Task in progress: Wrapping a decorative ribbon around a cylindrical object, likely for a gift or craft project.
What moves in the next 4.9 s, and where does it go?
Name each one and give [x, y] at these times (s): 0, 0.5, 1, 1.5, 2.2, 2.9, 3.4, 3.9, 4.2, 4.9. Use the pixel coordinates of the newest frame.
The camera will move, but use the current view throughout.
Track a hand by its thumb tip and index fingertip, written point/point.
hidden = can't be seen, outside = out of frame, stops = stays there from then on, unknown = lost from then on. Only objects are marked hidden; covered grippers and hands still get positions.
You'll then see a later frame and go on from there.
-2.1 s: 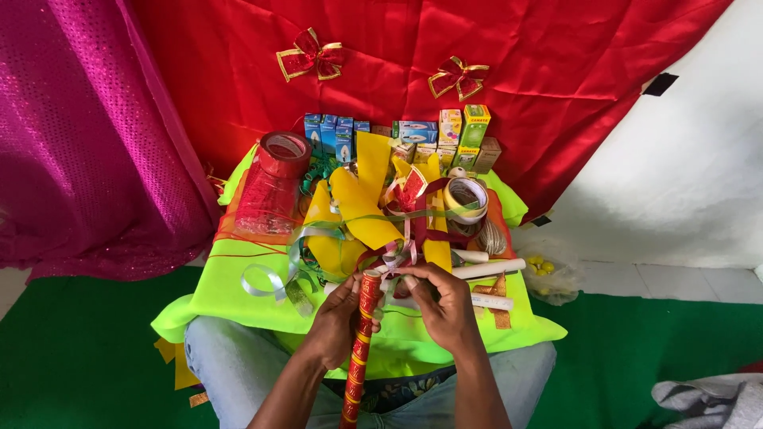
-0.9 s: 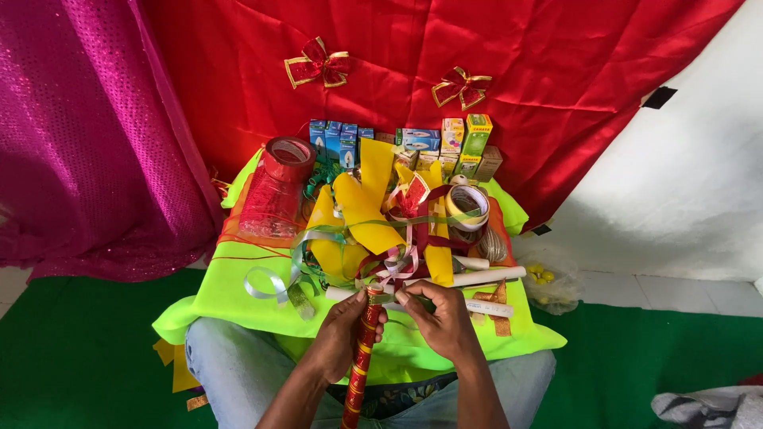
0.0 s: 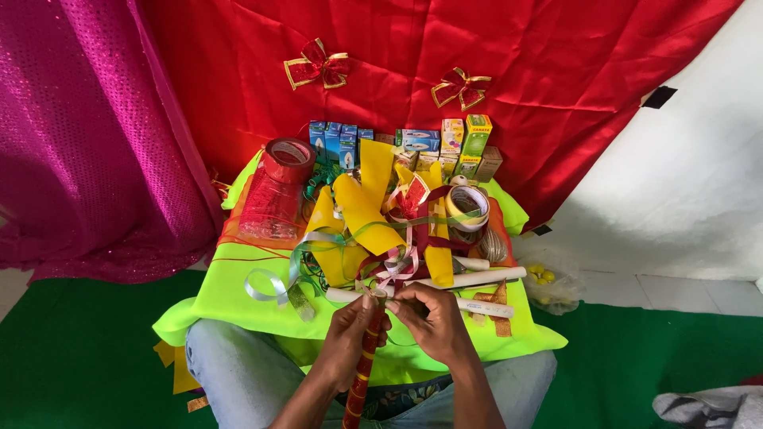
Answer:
red and gold wrapped tube: [362, 366] [364, 368] [363, 372] [363, 374] [364, 375] [361, 382] [361, 383] [380, 348] [379, 348] [359, 381]
sheer green ribbon: [383, 296] [384, 298] [384, 302] [385, 301] [385, 304] [391, 343] [392, 343] [400, 334] [399, 332] [389, 334]
left hand: [369, 298]/[388, 314] [369, 299]/[387, 313] [366, 300]/[385, 314] [367, 301]/[383, 307] [366, 302]/[386, 317] [377, 325]/[393, 321] [379, 321]/[385, 323] [381, 348]/[375, 327] [395, 356]/[384, 326] [366, 347]/[378, 321]
right hand: [391, 305]/[395, 308] [392, 309]/[394, 311] [394, 309]/[393, 309] [396, 308]/[398, 306] [390, 314]/[391, 309] [395, 348]/[382, 315] [395, 349]/[383, 332] [394, 347]/[389, 327] [395, 347]/[392, 322] [394, 332]/[397, 319]

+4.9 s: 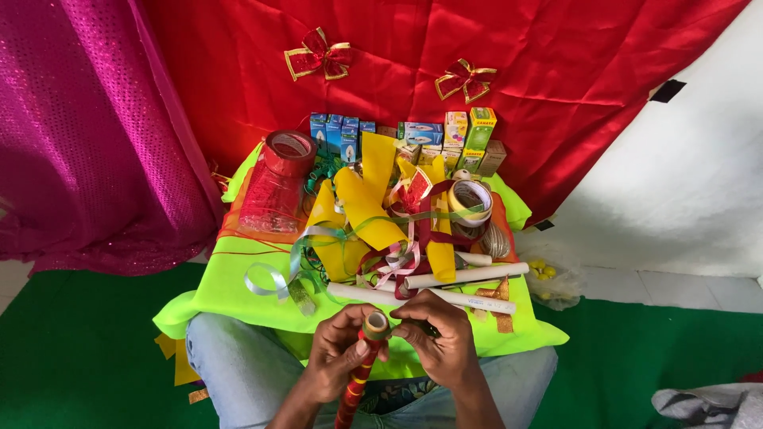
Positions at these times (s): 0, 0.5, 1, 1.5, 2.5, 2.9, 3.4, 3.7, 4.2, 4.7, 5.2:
red and gold wrapped tube: [359, 377] [365, 377] [358, 374] [363, 376] [366, 378] [363, 375] [368, 375] [359, 368] [362, 365] [363, 370] [365, 362]
sheer green ribbon: [390, 330] [391, 326] [385, 324] [389, 326] [386, 318] [392, 312] [394, 314] [393, 303] stops
left hand: [366, 343]/[379, 317] [367, 331]/[385, 318] [367, 322]/[380, 303] [360, 324]/[384, 318] [369, 308]/[384, 316] [373, 310]/[390, 311] [387, 329]/[393, 314] [378, 311]/[386, 302] [368, 303]/[382, 303] [378, 311]/[394, 318] [376, 315]/[388, 318]
right hand: [394, 328]/[398, 314] [397, 324]/[397, 315] [398, 330]/[401, 326] [395, 329]/[397, 320] [391, 322]/[400, 321] [401, 315]/[402, 308] [399, 315]/[403, 306] [404, 309]/[407, 305] stops

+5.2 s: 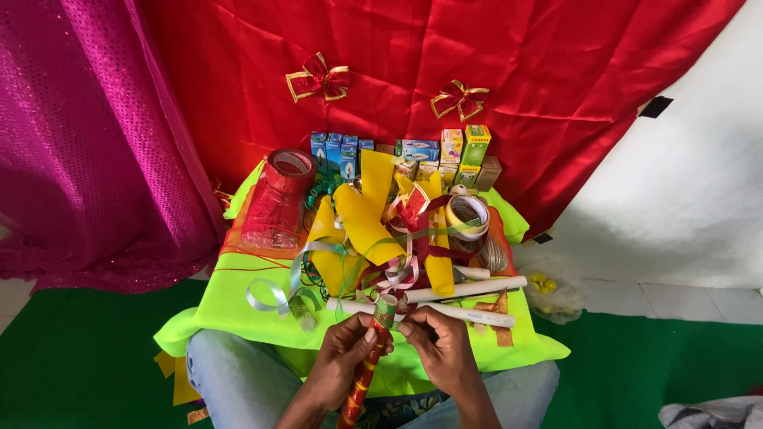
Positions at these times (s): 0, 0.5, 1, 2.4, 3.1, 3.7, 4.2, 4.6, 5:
red and gold wrapped tube: [364, 377] [357, 370] [359, 372] [359, 371] [360, 372] [365, 375] [368, 368] [365, 363] [372, 363]
left hand: [374, 329]/[387, 332] [365, 317]/[375, 319] [366, 322]/[382, 329] [376, 328]/[377, 324] [371, 326]/[385, 324] [371, 325]/[383, 323] [370, 325]/[388, 331] [364, 317]/[375, 312] [362, 319]/[384, 322]

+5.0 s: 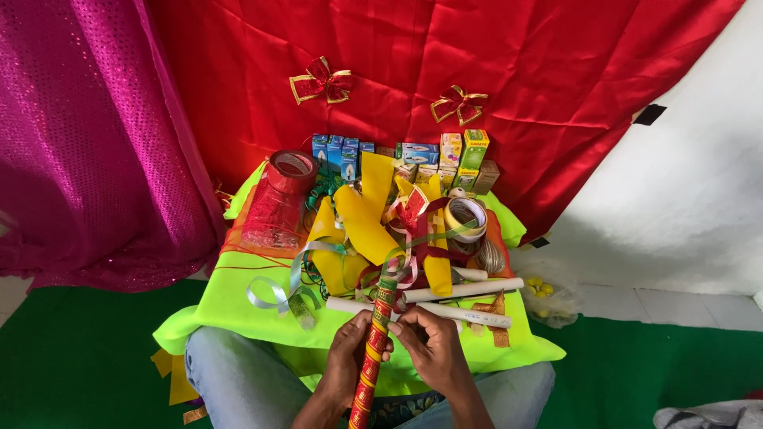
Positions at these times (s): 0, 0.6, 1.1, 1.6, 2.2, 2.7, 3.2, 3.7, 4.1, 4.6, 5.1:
red and gold wrapped tube: [371, 361] [369, 368] [372, 367] [371, 361] [377, 357] [378, 355] [374, 352] [375, 347] [376, 341] stops
left hand: [362, 317]/[383, 321] [375, 328]/[382, 323] [373, 321]/[388, 325] [381, 329]/[391, 319] [375, 324]/[387, 318] [383, 328]/[393, 317] [372, 324]/[381, 323] [366, 318]/[381, 322] stops

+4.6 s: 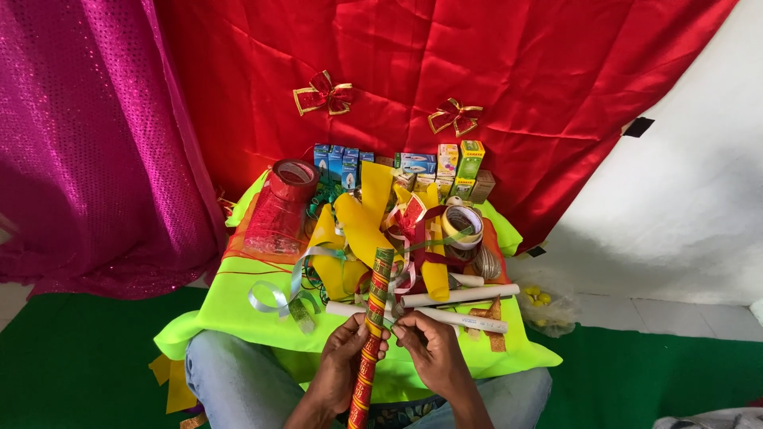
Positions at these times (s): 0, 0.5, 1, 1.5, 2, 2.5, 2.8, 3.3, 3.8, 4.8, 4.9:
red and gold wrapped tube: [371, 342] [370, 342] [372, 344] [381, 338] [380, 335] [380, 334] [385, 326] [397, 285] [393, 298] [392, 282] [392, 284]
sheer green ribbon: [390, 323] [388, 328] [386, 330] [395, 323] [393, 324] [392, 327] [395, 318] [407, 282] [402, 296] [401, 299] [400, 302]
left hand: [364, 325]/[376, 321] [363, 322]/[375, 325] [361, 325]/[373, 328] [374, 323]/[388, 319] [374, 317]/[391, 319] [376, 320]/[383, 318] [380, 309]/[395, 306] [393, 275]/[402, 263] [398, 304]/[401, 279] [382, 294]/[392, 283] [381, 292]/[392, 283]
right hand: [396, 328]/[395, 330] [394, 331]/[395, 335] [391, 333]/[394, 338] [399, 327]/[402, 332] [396, 330]/[401, 334] [394, 331]/[403, 335] [396, 322]/[406, 328] [412, 287]/[415, 292] [406, 300]/[410, 305] [406, 305]/[410, 312] [404, 307]/[409, 315]

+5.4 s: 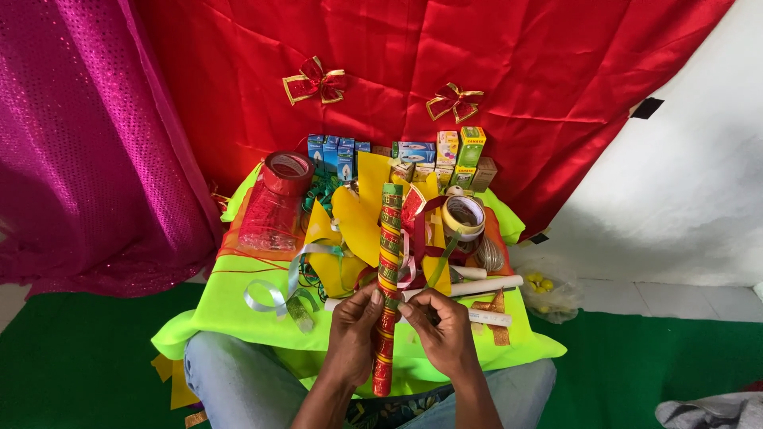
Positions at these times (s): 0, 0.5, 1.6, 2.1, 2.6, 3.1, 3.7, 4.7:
red and gold wrapped tube: [387, 291] [366, 279] [355, 278] [381, 289] [383, 289] [388, 294] [403, 290] [387, 283]
sheer green ribbon: [398, 303] [390, 291] [379, 293] [395, 305] [391, 303] [398, 309] [404, 306] [398, 306]
left hand: [380, 293]/[395, 286] [364, 283]/[376, 274] [360, 287]/[363, 279] [384, 298]/[387, 284] [376, 298]/[374, 288] [388, 310]/[384, 293] [393, 306]/[399, 298] [375, 298]/[391, 292]
right hand: [404, 308]/[409, 315] [401, 304]/[405, 295] [381, 320]/[387, 293] [398, 313]/[402, 305] [407, 315]/[409, 321] stops

